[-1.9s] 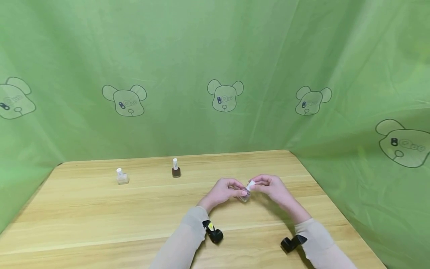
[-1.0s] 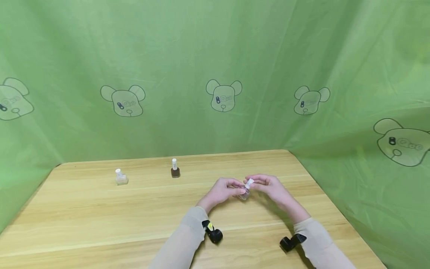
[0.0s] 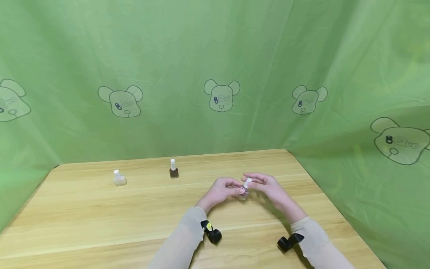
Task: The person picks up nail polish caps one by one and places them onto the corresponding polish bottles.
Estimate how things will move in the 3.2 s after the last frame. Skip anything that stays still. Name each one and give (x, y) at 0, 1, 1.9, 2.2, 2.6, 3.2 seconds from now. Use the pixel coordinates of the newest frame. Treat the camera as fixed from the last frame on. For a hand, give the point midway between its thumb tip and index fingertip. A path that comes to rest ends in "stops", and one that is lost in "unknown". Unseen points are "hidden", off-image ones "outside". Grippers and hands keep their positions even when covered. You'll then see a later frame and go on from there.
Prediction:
pale purple nail polish bottle: (243, 194) (243, 197) (237, 182) (231, 179) (225, 175) (222, 171)
white nail polish cap: (247, 183) (248, 186) (239, 174) (234, 171) (228, 167) (224, 164)
left hand: (254, 189) (254, 193) (247, 179) (241, 175) (236, 171) (233, 168)
right hand: (255, 179) (257, 184) (264, 171) (272, 167) (274, 167) (279, 165)

